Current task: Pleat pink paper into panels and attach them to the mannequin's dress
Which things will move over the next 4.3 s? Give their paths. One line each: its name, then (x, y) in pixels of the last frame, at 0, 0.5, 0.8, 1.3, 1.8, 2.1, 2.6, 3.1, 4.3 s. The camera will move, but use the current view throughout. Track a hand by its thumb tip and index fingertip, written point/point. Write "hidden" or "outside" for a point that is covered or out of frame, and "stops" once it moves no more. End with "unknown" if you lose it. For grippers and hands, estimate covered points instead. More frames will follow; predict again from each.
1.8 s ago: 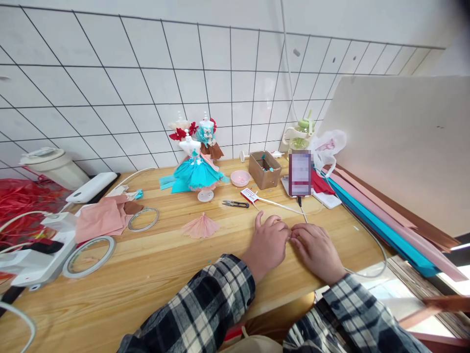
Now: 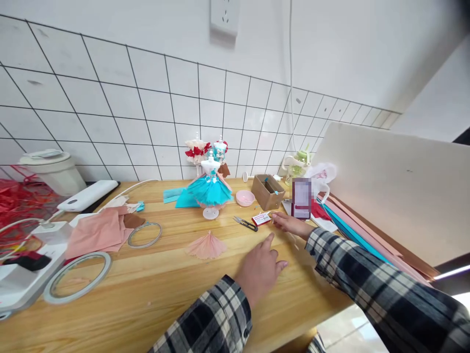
short white tape strip: (270, 215) (270, 213) (224, 240) (231, 249) (219, 233) (222, 236) stops
left hand: (287, 265)/(279, 262) (259, 252)/(261, 261) (218, 237)/(228, 248) (225, 241)/(229, 252) (216, 234)/(215, 237) (223, 238)/(226, 236) (222, 240)/(227, 240) stops
right hand: (270, 215)/(269, 220) (274, 214)/(275, 212) (229, 236)/(228, 238) (238, 254)/(240, 210) (234, 234)/(235, 217) (228, 242)/(225, 239) (229, 243)/(225, 236) (228, 240)/(225, 239) (227, 243)/(224, 242)

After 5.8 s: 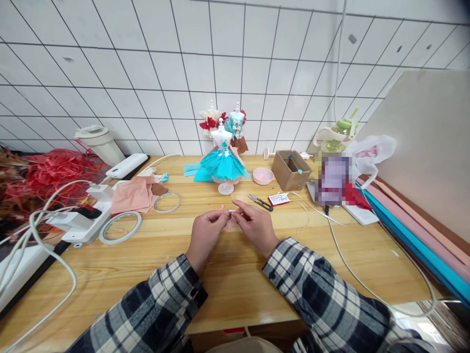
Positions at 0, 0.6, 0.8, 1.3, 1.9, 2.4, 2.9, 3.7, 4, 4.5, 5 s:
left hand: (231, 213)/(233, 216) (230, 217)/(233, 218) (231, 219)/(234, 219) (231, 214)/(233, 216) (221, 207)/(224, 208) (218, 208)/(219, 210) (217, 208)/(217, 211) (228, 210)/(226, 214) (233, 214)/(232, 218) (231, 216)/(234, 214) (224, 212)/(216, 212)
right hand: (235, 213)/(231, 204) (234, 217)/(231, 216) (235, 218)/(233, 221) (237, 213)/(240, 212) (250, 199)/(253, 199) (299, 156)/(296, 154) (256, 181)/(249, 179) (232, 214)/(231, 214) (231, 216)/(232, 214) (234, 213)/(231, 216) (235, 207)/(230, 206)

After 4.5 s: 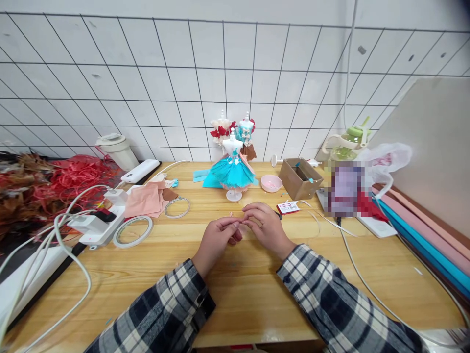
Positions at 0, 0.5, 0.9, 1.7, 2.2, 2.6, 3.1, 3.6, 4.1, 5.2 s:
pleated pink paper panel: (241, 229) (241, 229) (235, 232) (238, 239) (241, 240) (239, 239) (243, 242) (240, 235) stops
left hand: (241, 223)/(244, 221) (233, 219)/(225, 219) (232, 227)/(225, 223) (242, 227)/(240, 225) (245, 226)/(241, 225) (241, 223)/(240, 223) (243, 228)/(245, 229) (238, 219)/(239, 219) (240, 224)/(240, 221) (241, 225)/(239, 226)
right hand: (244, 220)/(242, 223) (245, 215)/(240, 213) (246, 216)/(242, 216) (242, 220)/(240, 221) (243, 220)/(240, 220) (243, 224)/(236, 222) (246, 219)/(241, 210) (245, 218)/(245, 217) (243, 220)/(243, 219) (240, 225)/(239, 220)

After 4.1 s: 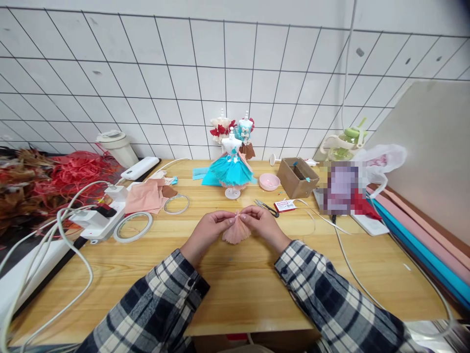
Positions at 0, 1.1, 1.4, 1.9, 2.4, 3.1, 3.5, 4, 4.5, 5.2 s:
pleated pink paper panel: (236, 230) (237, 232) (235, 231) (236, 231) (244, 225) (262, 241) (246, 199) (231, 189) stops
mini mannequin with blue paper dress: (231, 168) (231, 168) (231, 168) (231, 168) (229, 166) (227, 177) (225, 185) (228, 187) stops
left hand: (238, 220)/(238, 217) (239, 221)/(237, 222) (238, 220)/(237, 221) (237, 220)/(237, 221) (233, 193)/(231, 188) (229, 202)/(226, 203) (226, 210)/(223, 208) (229, 211)/(226, 205) (229, 210)/(225, 204) (229, 210)/(225, 208)
right hand: (240, 216)/(240, 216) (238, 221)/(236, 216) (239, 219)/(238, 212) (237, 220)/(238, 218) (249, 214)/(248, 212) (265, 223)/(259, 219) (257, 180)/(254, 177) (239, 177)/(239, 171) (236, 180)/(238, 177) (235, 178)/(238, 175)

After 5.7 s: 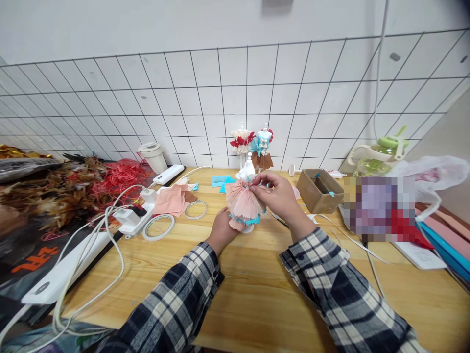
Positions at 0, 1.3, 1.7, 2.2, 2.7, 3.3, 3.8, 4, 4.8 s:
pleated pink paper panel: (246, 202) (234, 197) (240, 201) (256, 204) (266, 209) (260, 206) (264, 203) (262, 204) (236, 179)
mini mannequin with blue paper dress: hidden (247, 192) (247, 196) (257, 198) (261, 201) (266, 200) (272, 199) (264, 198) (246, 183)
right hand: (252, 188)/(254, 187) (246, 218)/(236, 210) (252, 214)/(244, 208) (277, 208)/(280, 203) (264, 213)/(273, 195) (266, 223)/(270, 205) (263, 225)/(272, 207) (305, 220)/(321, 202) (280, 215)/(284, 195)

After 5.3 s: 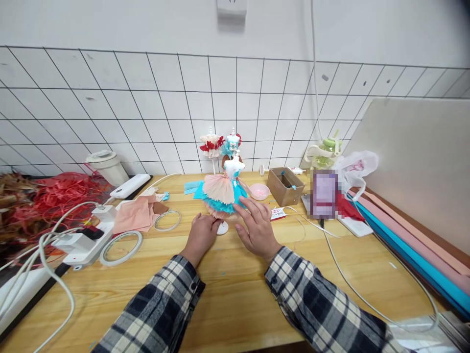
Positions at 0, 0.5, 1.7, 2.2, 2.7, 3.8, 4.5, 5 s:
mini mannequin with blue paper dress: (228, 191) (228, 193) (227, 182) stops
flat pink paper sheet: (136, 215) (136, 215) (136, 215) (142, 209) (153, 214) (228, 233) (231, 241) (231, 234)
left hand: (220, 222)/(223, 225) (221, 222)/(223, 225) (225, 208)/(228, 204) (146, 223)/(144, 223) (147, 207)/(149, 205) (224, 232)/(222, 220) (228, 232)/(227, 234) (222, 230)/(216, 218)
right hand: (238, 225)/(234, 207) (239, 228)/(232, 216) (239, 251)/(229, 252) (241, 248)/(232, 249) (240, 242)/(233, 241) (238, 234)/(236, 219) (249, 230)/(246, 211) (246, 241)/(236, 243)

